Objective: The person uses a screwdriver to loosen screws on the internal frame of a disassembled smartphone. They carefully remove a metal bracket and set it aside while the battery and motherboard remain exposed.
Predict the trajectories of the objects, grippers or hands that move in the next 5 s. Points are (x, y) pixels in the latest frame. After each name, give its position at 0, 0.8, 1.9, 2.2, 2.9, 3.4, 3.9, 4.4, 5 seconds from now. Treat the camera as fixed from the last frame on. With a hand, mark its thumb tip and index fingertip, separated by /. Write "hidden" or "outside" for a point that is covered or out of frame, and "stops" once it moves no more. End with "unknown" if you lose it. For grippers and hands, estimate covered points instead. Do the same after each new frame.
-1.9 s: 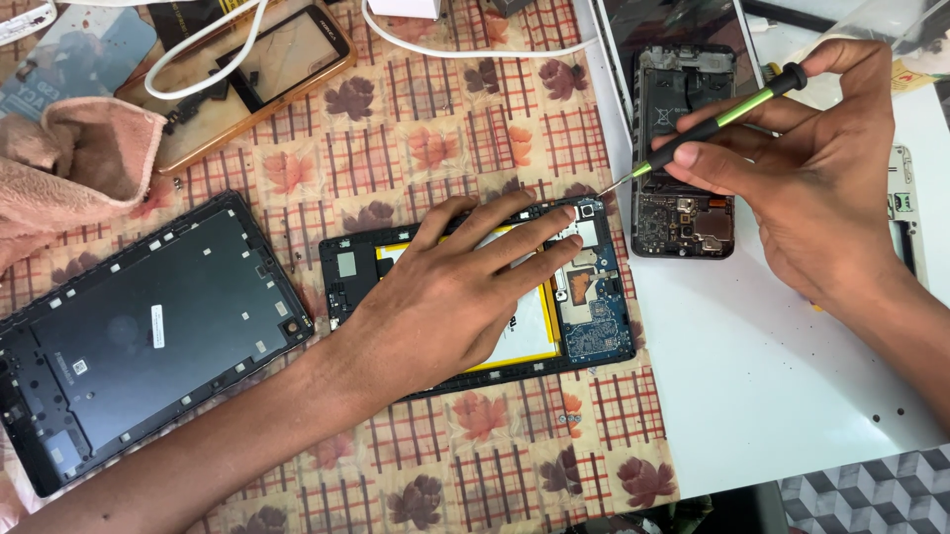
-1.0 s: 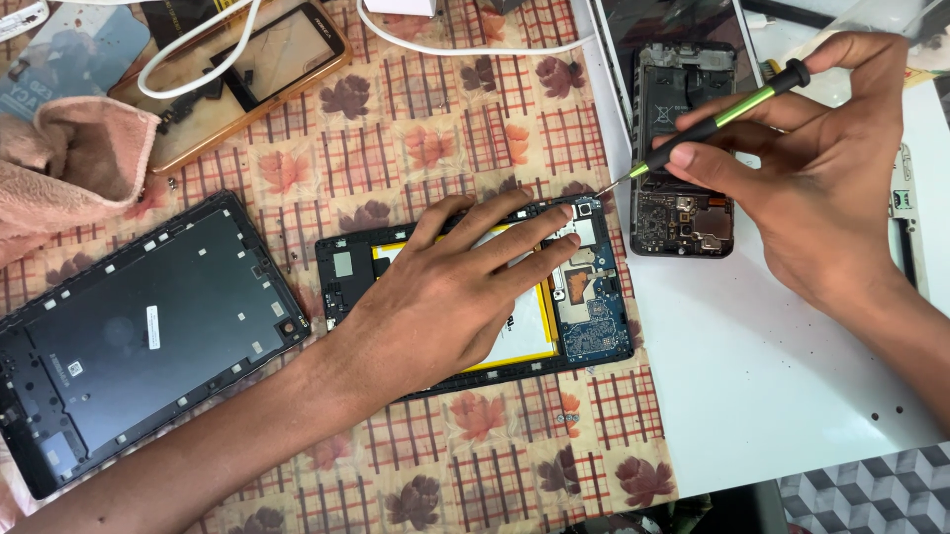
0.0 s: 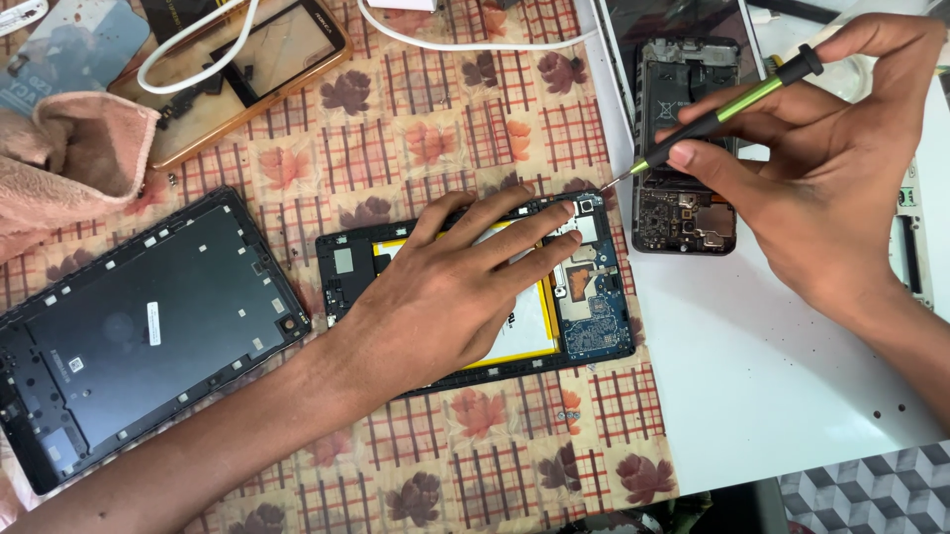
green and black precision screwdriver: (717, 116) (718, 115) (715, 112) (712, 113) (678, 132) (665, 112) (618, 126) (613, 131) (579, 119)
opened smartphone with black battery: (686, 147) (686, 147) (686, 147) (686, 147) (686, 147) (686, 147) (686, 147) (656, 84) (635, 60)
left hand: (508, 299)/(564, 247) (509, 297)/(565, 247) (506, 303)/(566, 246) (507, 300)/(565, 247) (504, 294)/(566, 243) (498, 297)/(565, 250) (575, 323)/(642, 290) (721, 336)/(672, 218) (649, 460)/(674, 394)
right hand: (698, 146)/(810, 81) (696, 142)/(809, 71) (695, 137)/(806, 70) (697, 145)/(806, 66) (654, 166)/(756, 92) (632, 147)/(720, 58) (624, 175)/(678, 96) (622, 169)/(669, 83) (596, 164)/(617, 64)

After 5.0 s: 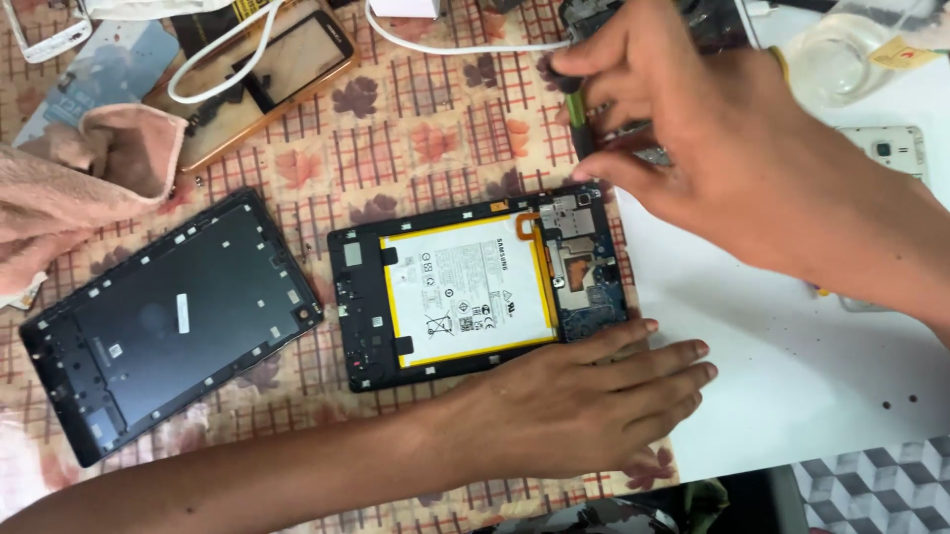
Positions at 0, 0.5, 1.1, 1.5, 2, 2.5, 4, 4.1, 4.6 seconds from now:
green and black precision screwdriver: (576, 116) (579, 112) (559, 140) (561, 123) (599, 105) (597, 102) (582, 112) (590, 116) (596, 100)
opened tablet with white battery and blue motherboard: (479, 286) (480, 285) (442, 297) (412, 280) (447, 265) stops
left hand: (655, 453)/(681, 388) (576, 359)/(577, 235) (517, 405)/(492, 221) (468, 377)/(468, 221) (525, 351)/(505, 202) (522, 349)/(504, 207) (512, 354)/(502, 209) stops
right hand: (595, 159)/(610, 61) (597, 149)/(600, 44) (562, 176)/(609, 90) (560, 164)/(595, 81) (601, 129)/(649, 45) (603, 131)/(638, 61) (590, 138)/(633, 77) (579, 130)/(639, 54) (580, 126)/(658, 29)

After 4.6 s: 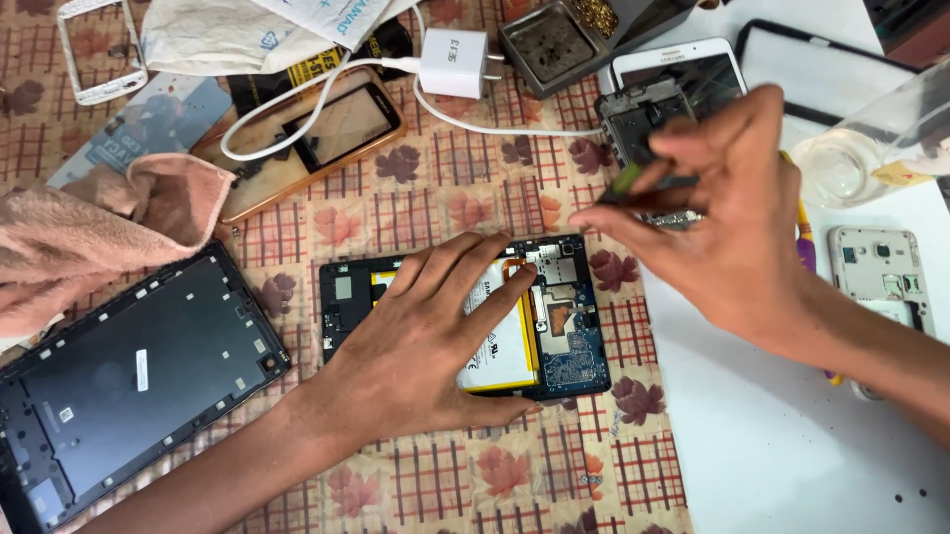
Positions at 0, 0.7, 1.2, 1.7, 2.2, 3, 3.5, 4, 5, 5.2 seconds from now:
green and black precision screwdriver: (622, 182) (552, 129) (573, 152) (573, 162) (621, 154) (613, 173) (611, 175) (614, 174) (626, 194) (624, 195)
right hand: (603, 203)/(685, 129) (613, 147)/(657, 124) (618, 150)/(635, 124) (618, 169)/(634, 140) (673, 124)/(714, 95) (659, 121)/(688, 116) (658, 124)/(686, 120) (665, 128)/(695, 122) (678, 156)/(711, 149) (675, 158)/(707, 153)

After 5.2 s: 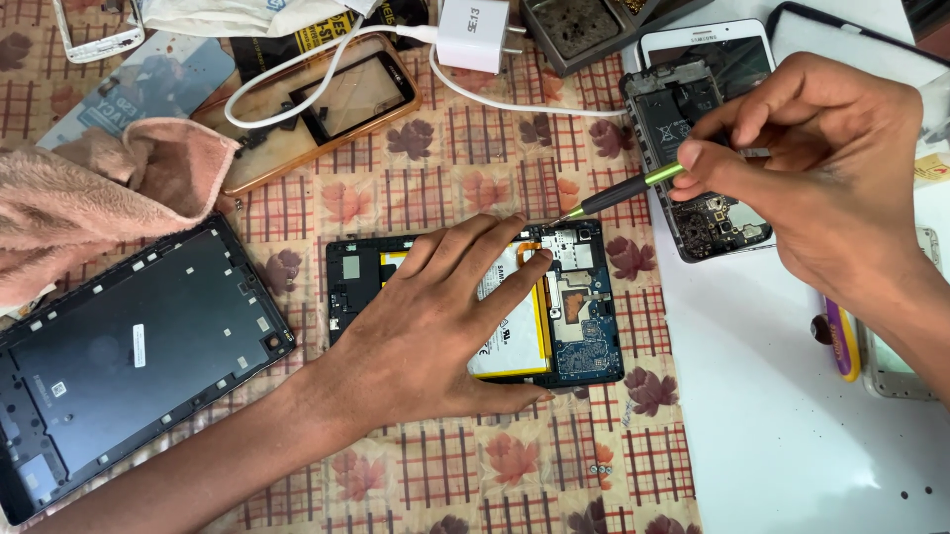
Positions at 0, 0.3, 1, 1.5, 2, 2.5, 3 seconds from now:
green and black precision screwdriver: (640, 182) (641, 186) (613, 213) (578, 225) (612, 242) (605, 243) (600, 265)
left hand: (534, 405)/(529, 261) (531, 346)/(527, 227) (502, 288)/(511, 272) (502, 308)/(509, 299) (503, 316)/(510, 308) stops
right hand: (694, 146)/(729, 141) (697, 151)/(737, 145) (681, 178)/(706, 173) (589, 252)/(652, 164) (617, 253)/(706, 191) (609, 255)/(693, 190) (596, 288)/(683, 225)

